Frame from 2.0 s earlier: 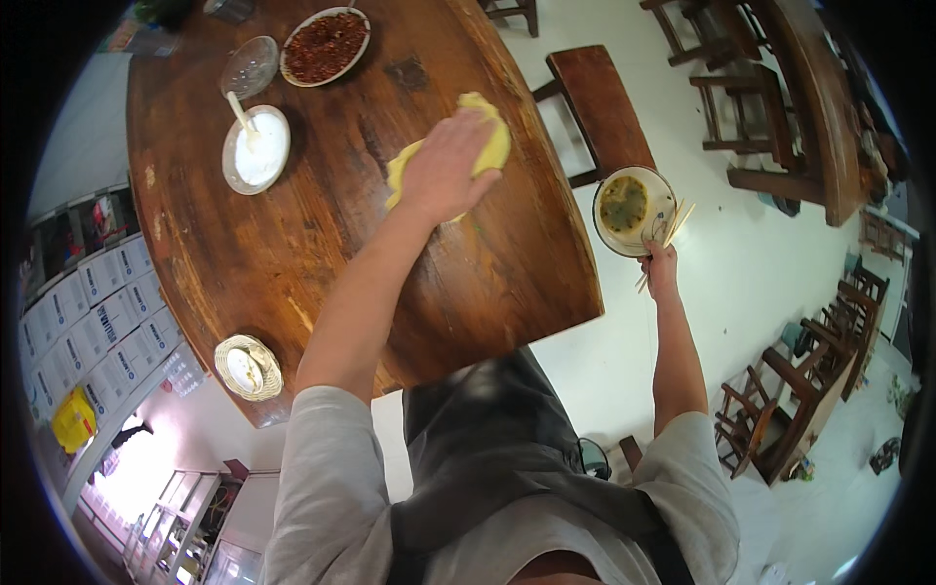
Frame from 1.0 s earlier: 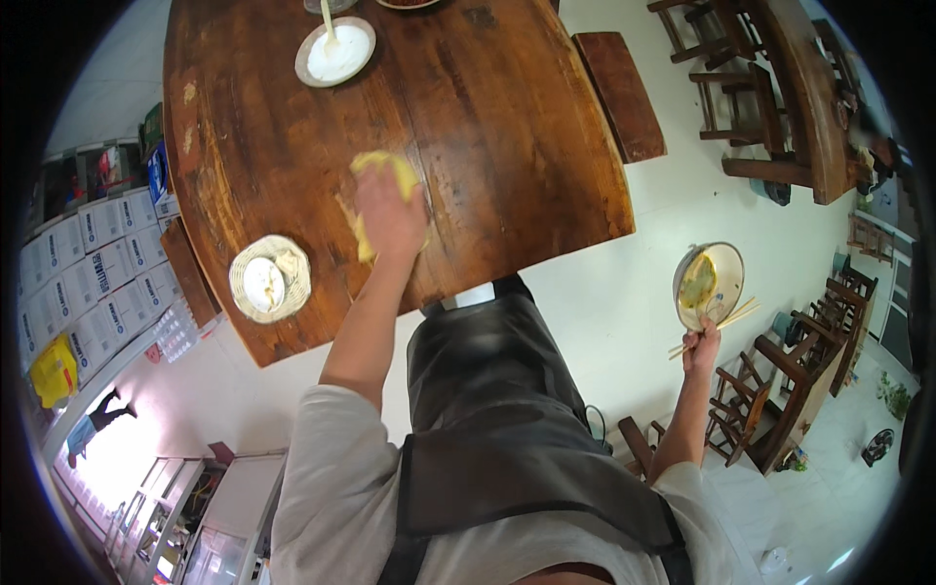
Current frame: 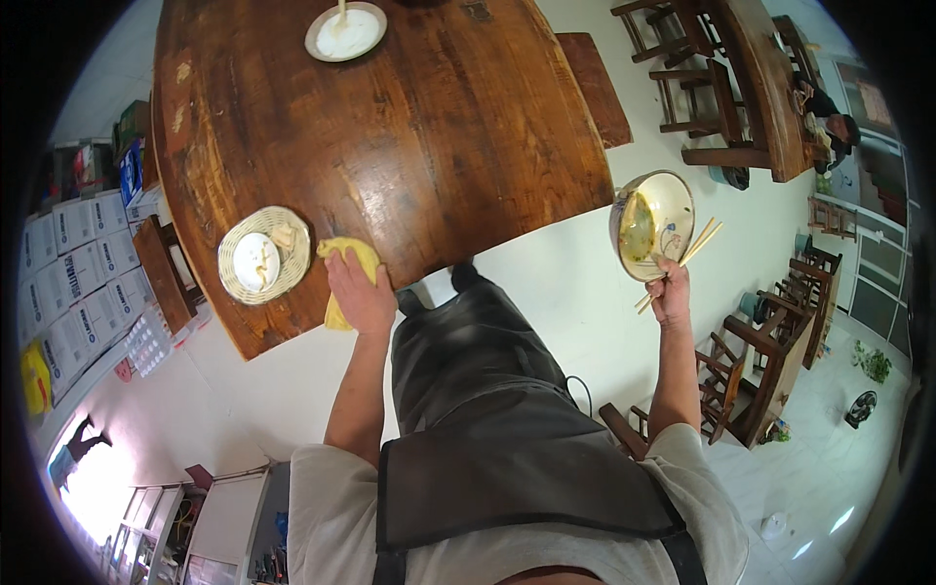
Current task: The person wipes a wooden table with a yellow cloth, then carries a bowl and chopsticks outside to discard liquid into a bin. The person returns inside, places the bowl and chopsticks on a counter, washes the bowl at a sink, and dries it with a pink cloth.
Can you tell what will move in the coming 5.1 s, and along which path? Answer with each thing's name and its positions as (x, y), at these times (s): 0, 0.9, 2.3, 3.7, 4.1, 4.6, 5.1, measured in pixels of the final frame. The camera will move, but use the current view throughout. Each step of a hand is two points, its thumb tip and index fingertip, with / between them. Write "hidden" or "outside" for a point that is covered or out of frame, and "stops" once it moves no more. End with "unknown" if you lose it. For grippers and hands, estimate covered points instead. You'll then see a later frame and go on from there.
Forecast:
yellow cloth: (348, 278) (445, 252) (340, 290) (192, 118) (249, 204) (385, 269) (385, 212)
large ceramic soup bowl: (652, 225) (607, 159) (478, 224) (533, 275) (533, 260) (568, 300) (569, 318)
wooden chopsticks: (682, 262) (647, 188) (521, 267) (543, 324) (548, 308) (590, 347) (601, 356)
wicker basket with small white dish: (265, 254) (265, 254) (273, 245) (325, 163) (325, 163) (325, 163) (333, 153)
piece of flatbread: (284, 238) (284, 238) (292, 230) (360, 164) (360, 164) (360, 164) (367, 157)
left hand: (384, 267)/(351, 248) (475, 266)/(489, 248) (312, 263)/(331, 266) (213, 95)/(204, 75) (262, 245)/(279, 219) (413, 305)/(425, 286) (366, 174)/(387, 180)
right hand: (661, 260)/(658, 259) (623, 188)/(621, 188) (493, 268)/(497, 261) (522, 309)/(520, 310) (525, 300)/(524, 301) (566, 343)/(563, 323) (573, 355)/(574, 346)

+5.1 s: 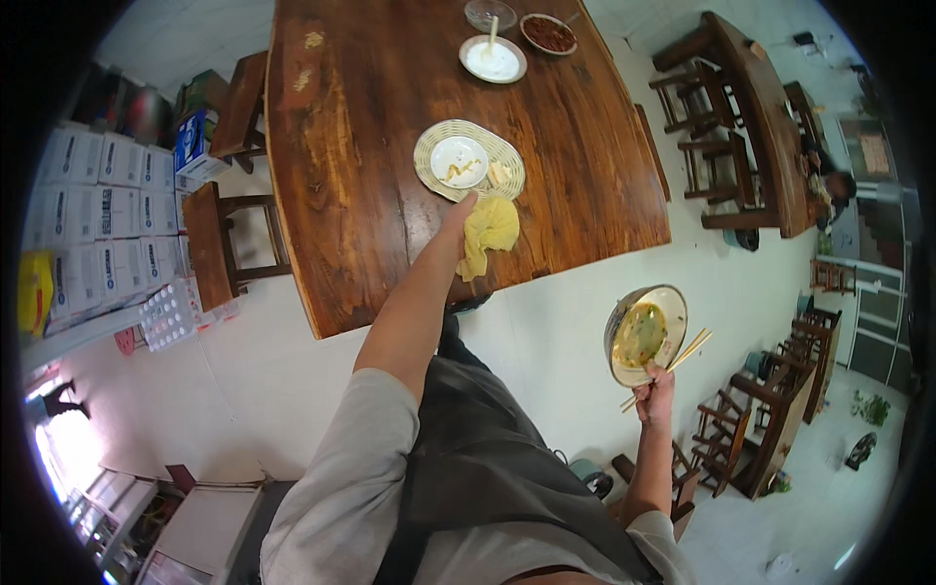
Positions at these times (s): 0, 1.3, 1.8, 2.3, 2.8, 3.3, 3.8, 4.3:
yellow cloth: (488, 231) (219, 484) (162, 492) (110, 449) (79, 396) (68, 335) (53, 334) (50, 319)
large ceramic soup bowl: (646, 335) (160, 372) (98, 390) (74, 373) (66, 345) (54, 327) (51, 334) (55, 340)
wooden chopsticks: (671, 366) (160, 360) (95, 377) (72, 367) (63, 340) (50, 332) (48, 345) (50, 334)
wicker basket with small white dish: (469, 162) (169, 481) (126, 482) (88, 439) (62, 381) (58, 318) (46, 313) (46, 313)
piece of flatbread: (499, 174) (170, 475) (124, 475) (86, 435) (60, 378) (52, 346) (47, 316) hidden
left hand: (479, 192)/(494, 203) (203, 483)/(205, 474) (151, 489)/(155, 485) (104, 448)/(104, 443) (74, 393)/(75, 388) (62, 327)/(66, 328) (47, 326)/(52, 325) (67, 364)/(69, 359)
right hand: (650, 365)/(648, 359) (171, 373)/(174, 376) (100, 389)/(104, 388) (77, 377)/(78, 377) (67, 350)/(68, 351) (55, 339)/(55, 338) stops

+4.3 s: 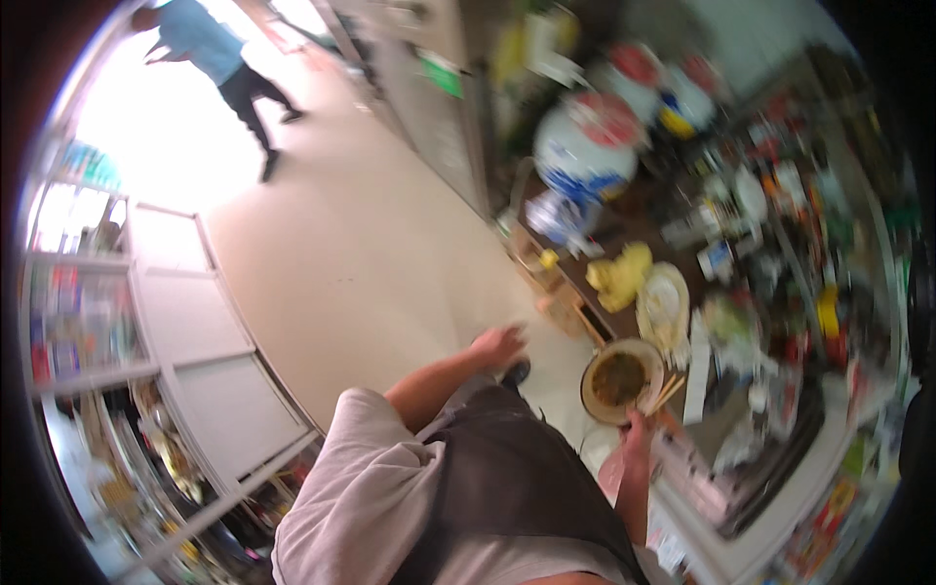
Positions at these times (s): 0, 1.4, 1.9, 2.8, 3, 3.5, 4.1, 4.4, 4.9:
large ceramic soup bowl: (623, 382) (197, 189) (171, 152) (152, 116) (151, 110) (160, 89) (158, 79) (156, 76) (160, 64)
wooden chopsticks: (658, 401) (206, 177) (177, 143) (158, 106) (157, 99) (165, 82) (163, 73) (161, 70) (174, 52)
clear plastic door curtain: hidden hidden (132, 116) (125, 104) (109, 121) (115, 110) hidden hidden hidden
left hand: (518, 352)/(520, 336) (231, 346)/(238, 351) (155, 216)/(157, 217) (137, 97)/(137, 92) (124, 105)/(118, 104) (113, 123)/(105, 126) (146, 98)/(149, 100) (148, 84)/(153, 82) (155, 68)/(159, 67)
right hand: (628, 411)/(632, 403) (204, 188)/(204, 191) (174, 150)/(175, 152) (155, 110)/(156, 111) (155, 104)/(156, 105) (163, 85)/(163, 86) (161, 76)/(162, 77) (159, 73)/(160, 74) (172, 53)/(174, 55)

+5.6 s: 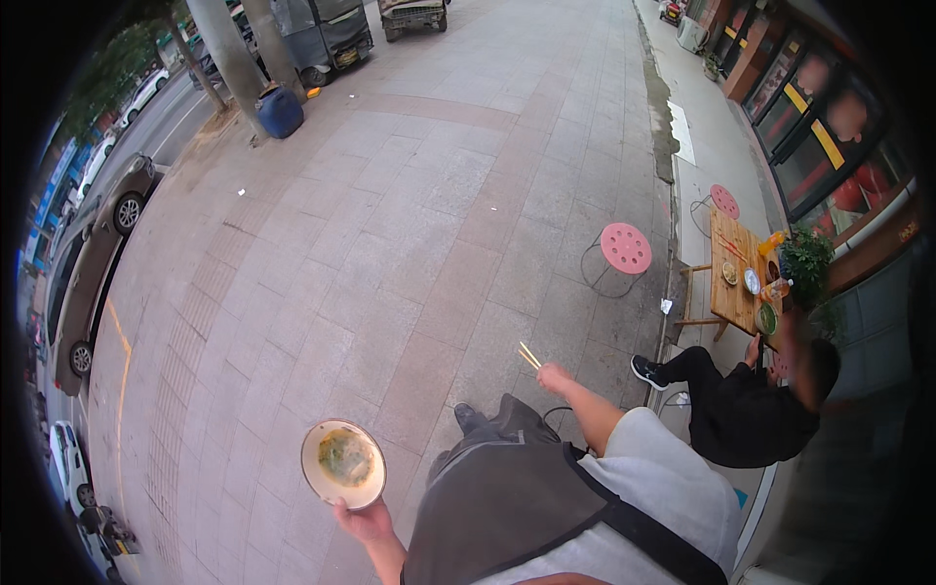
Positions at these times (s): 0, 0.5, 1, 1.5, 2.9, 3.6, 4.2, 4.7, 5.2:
large ceramic soup bowl: (344, 464) (259, 264) (252, 166) (254, 117) (260, 95) (259, 85) (282, 95) (301, 108) (300, 145)
wooden chopsticks: (534, 361) (436, 228) (393, 166) (345, 98) (333, 56) hidden hidden hidden hidden
left hand: (338, 501)/(331, 472) (247, 282)/(252, 277) unknown
right hand: (538, 374)/(540, 380) (441, 237)/(443, 241) (394, 169)/(396, 175) (349, 99)/(349, 103) (334, 55)/(335, 56) (266, 69)/(267, 72) (257, 108)/(258, 109) (253, 154)/(254, 155) (236, 234)/(239, 238)

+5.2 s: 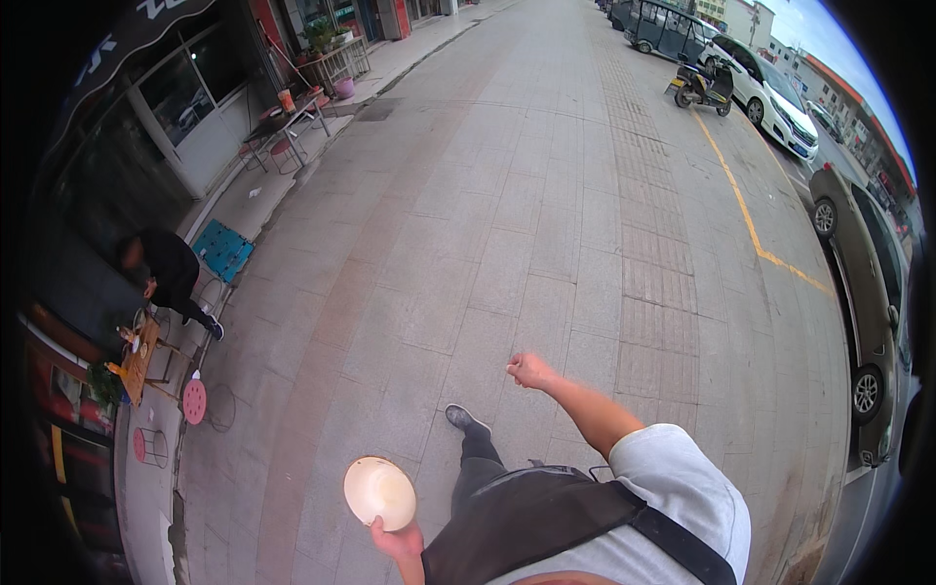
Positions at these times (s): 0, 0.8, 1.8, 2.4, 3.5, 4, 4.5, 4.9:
large ceramic soup bowl: (379, 493) (269, 247) (209, 191) (179, 192) (140, 208) (142, 198) (134, 198) (134, 203)
clear plastic door curtain: hidden hidden (140, 205) (140, 205) (140, 205) (142, 182) (147, 153) (142, 163)
left hand: (378, 519)/(373, 498) (258, 254)/(265, 254) (208, 196)/(204, 195) (180, 195)/(175, 195) (138, 211)/(138, 218) (136, 202)/(138, 205) stops
right hand: (508, 368)/(511, 371) (407, 244)/(416, 249) (298, 175)/(302, 178) (230, 186)/(231, 186) (148, 197)/(150, 198) (124, 186)/(123, 184) (135, 150)/(134, 146) (135, 158)/(134, 157)

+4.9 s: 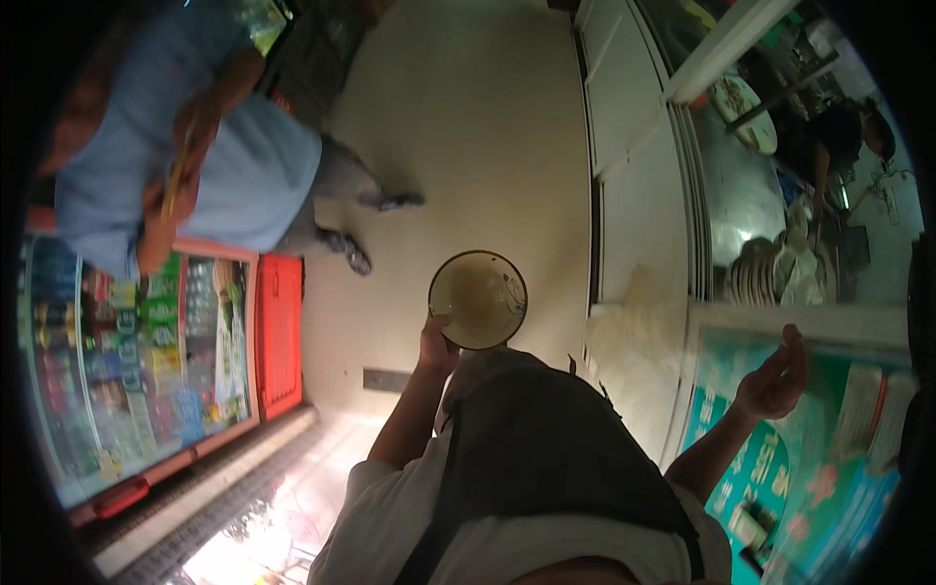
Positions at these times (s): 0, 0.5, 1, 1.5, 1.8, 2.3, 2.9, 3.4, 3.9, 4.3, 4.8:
large ceramic soup bowl: (478, 300) (464, 97) (428, 12) outside outside outside outside outside outside outside outside
left hand: (448, 318)/(454, 299) (444, 105)/(452, 102) (418, 17)/(422, 18) outside outside outside outside outside outside outside outside
right hand: (790, 346)/(799, 338) (645, 94)/(644, 86) (525, 6)/(528, 11) (534, 35)/(535, 36) outside outside outside outside outside outside outside

